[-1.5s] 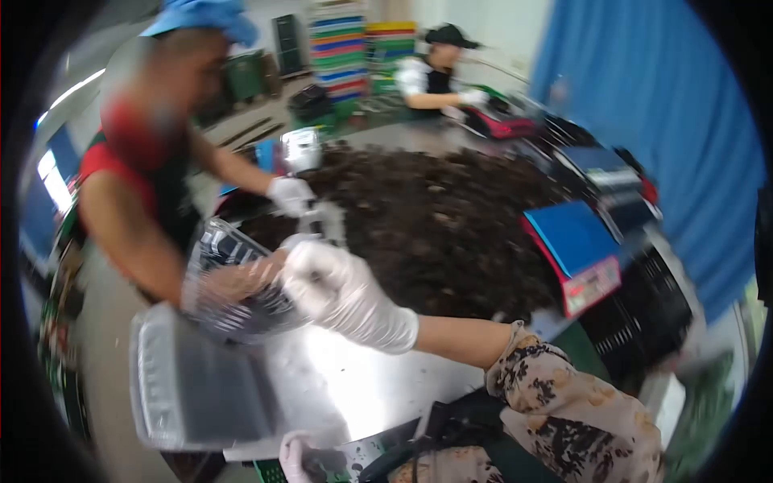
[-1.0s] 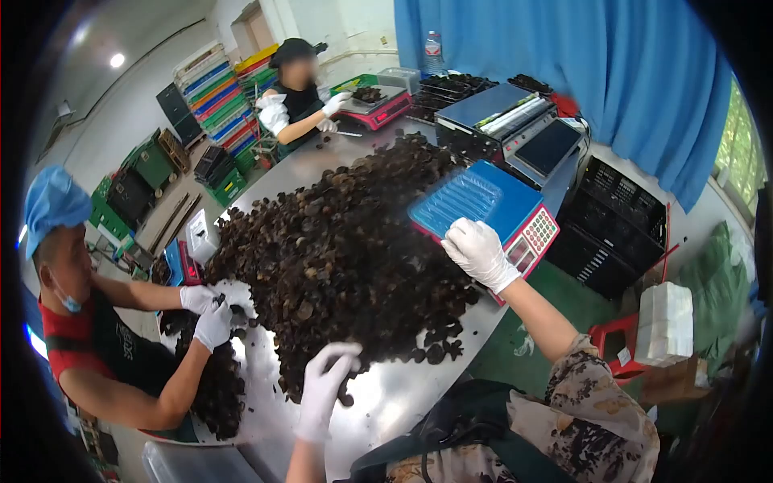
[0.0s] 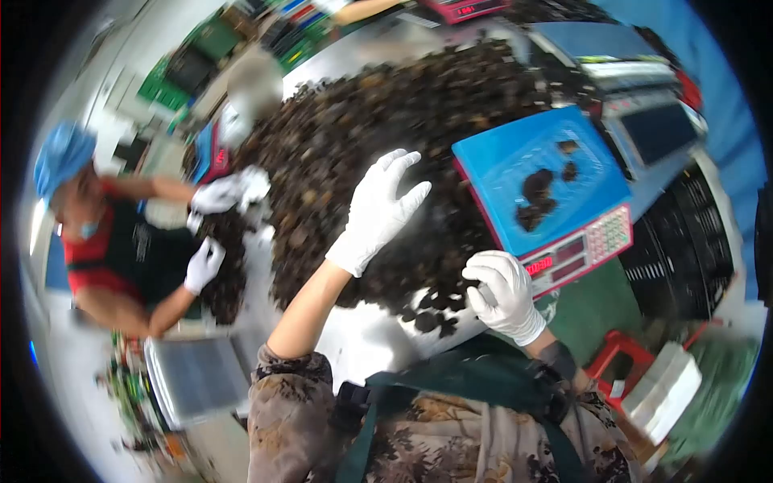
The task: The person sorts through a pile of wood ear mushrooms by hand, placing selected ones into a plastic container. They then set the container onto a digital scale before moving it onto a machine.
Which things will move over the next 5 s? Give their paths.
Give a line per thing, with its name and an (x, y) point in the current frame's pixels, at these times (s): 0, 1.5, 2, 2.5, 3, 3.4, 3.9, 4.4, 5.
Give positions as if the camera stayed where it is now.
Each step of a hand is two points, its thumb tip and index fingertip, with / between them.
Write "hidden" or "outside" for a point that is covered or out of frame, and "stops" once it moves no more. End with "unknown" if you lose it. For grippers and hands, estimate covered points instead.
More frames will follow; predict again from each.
left hand: (426, 190)/(412, 157) (309, 355)/(292, 331) (333, 359)/(328, 356) (322, 364)/(316, 352) (312, 358)/(305, 346) (320, 356)/(322, 357) (310, 366)/(303, 356) (321, 371)/(310, 360) (316, 377)/(313, 374)
right hand: (470, 286)/(470, 270) (346, 323)/(330, 319) (351, 345)/(354, 338) (342, 348)/(341, 336) (328, 339)/(321, 332) (343, 326)/(339, 312) (359, 320)/(355, 311) (356, 329)/(356, 321) (316, 363)/(309, 356)

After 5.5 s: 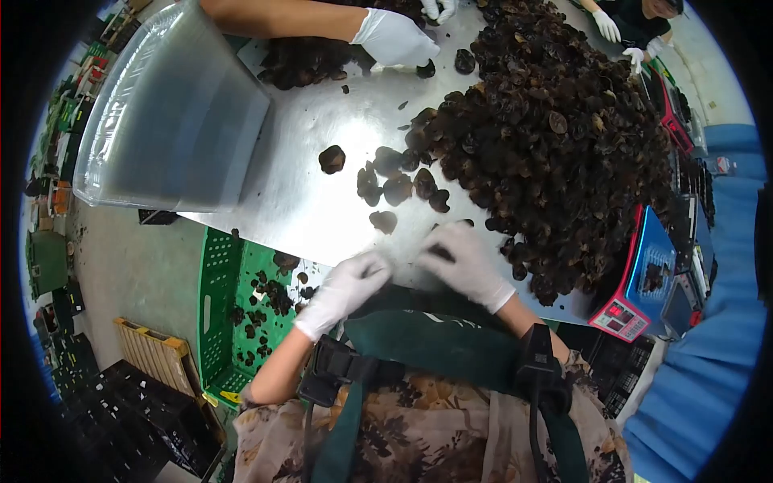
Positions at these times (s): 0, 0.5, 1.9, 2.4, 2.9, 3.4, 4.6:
small brown wood ear mushroom: (383, 221) (385, 222) (309, 303) hidden hidden hidden hidden
left hand: (388, 275)/(382, 277) (379, 235)/(376, 215) (309, 308)/(297, 298) (367, 191)/(357, 183) (353, 203)/(349, 193) (353, 196)/(349, 192) (392, 227)/(389, 229)
right hand: (423, 261)/(429, 245) (446, 212)/(449, 202) (439, 230)/(446, 214) (425, 224)/(428, 205) (401, 188)/(399, 181) (426, 224)/(424, 210) (416, 168)/(418, 156)

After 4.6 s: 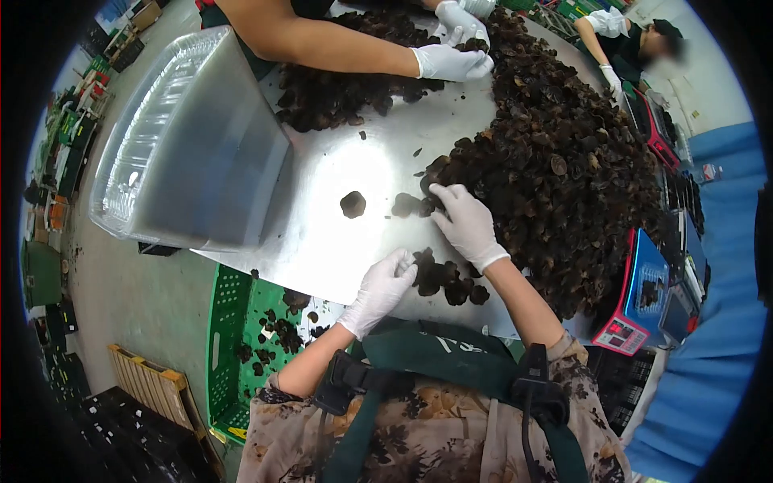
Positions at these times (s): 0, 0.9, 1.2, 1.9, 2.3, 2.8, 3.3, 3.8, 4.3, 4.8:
round dark wood ear mushroom: (353, 204) (353, 204) (353, 204) (350, 210) (351, 203) (343, 195) (399, 263) hidden hidden hidden
broad wood ear mushroom: hidden hidden hidden hidden hidden hidden (427, 196) (408, 204) (400, 218) (389, 235)
left hand: (413, 269)/(410, 270) (404, 204)/(400, 195) (393, 213)/(389, 216) (363, 219)/(358, 199) (356, 210)/(349, 192) (352, 202)/(350, 189) (407, 275)/(404, 245) (405, 210)/(403, 189) (400, 224)/(401, 216) (388, 234)/(388, 209)
right hand: (434, 213)/(436, 202) (454, 253)/(454, 241) (450, 252)/(452, 241) (409, 237)/(409, 224) (362, 293)/(352, 280) (346, 333)/(331, 317) (442, 193)/(441, 184) (455, 213)/(455, 205) (440, 239)/(444, 222) (439, 237)/(438, 227)

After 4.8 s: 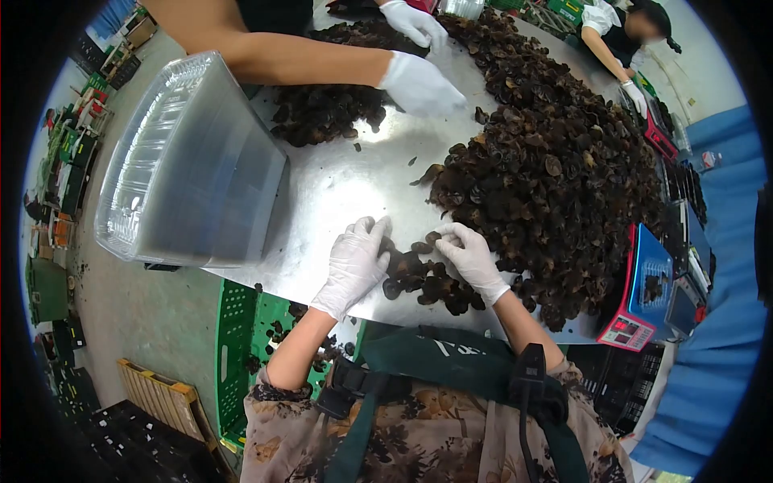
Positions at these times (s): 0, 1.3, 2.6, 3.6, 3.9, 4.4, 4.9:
broad wood ear mushroom: (386, 245) (428, 243) (403, 257) (430, 251) (431, 241) (442, 264) (451, 250)
left hand: (386, 244)/(384, 219) (428, 259)/(429, 237) (396, 267)/(398, 245) (420, 254)/(428, 251) (421, 243)/(433, 244) (431, 264)/(439, 274) (434, 263)/(434, 263)
right hand: (437, 244)/(435, 235) (440, 247)/(435, 235) (426, 254)/(418, 240) (444, 243)/(435, 233) (442, 255)/(436, 230) (430, 270)/(422, 256) (440, 253)/(435, 242)

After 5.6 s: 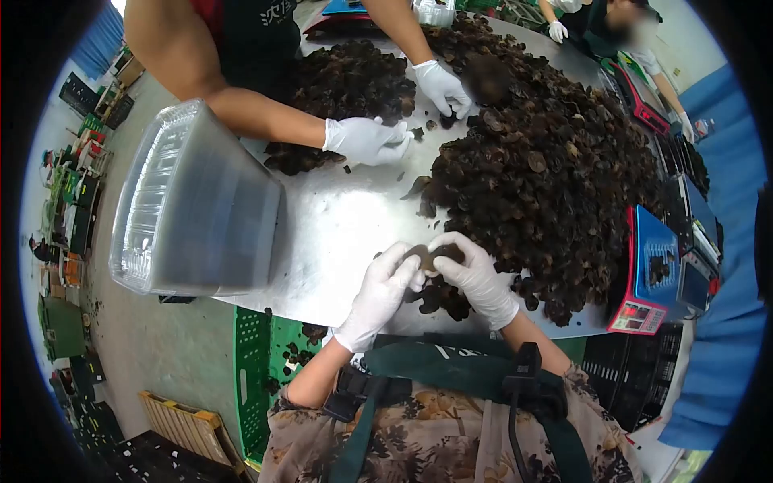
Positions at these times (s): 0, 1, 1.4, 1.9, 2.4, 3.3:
broad wood ear mushroom: (423, 257) (417, 272) hidden hidden hidden hidden
reddish-brown wood ear mushroom: hidden hidden hidden (447, 201) (424, 256) hidden
left hand: (418, 258)/(426, 260) (419, 308)/(418, 273) (407, 310)/(407, 282) (404, 203)/(396, 181) (388, 190)/(386, 191) (408, 235)/(413, 238)
right hand: (434, 262)/(427, 252) (443, 278)/(444, 257) (436, 196)/(437, 182) (455, 202)/(450, 200) (432, 258)/(429, 253) (424, 247)/(422, 235)

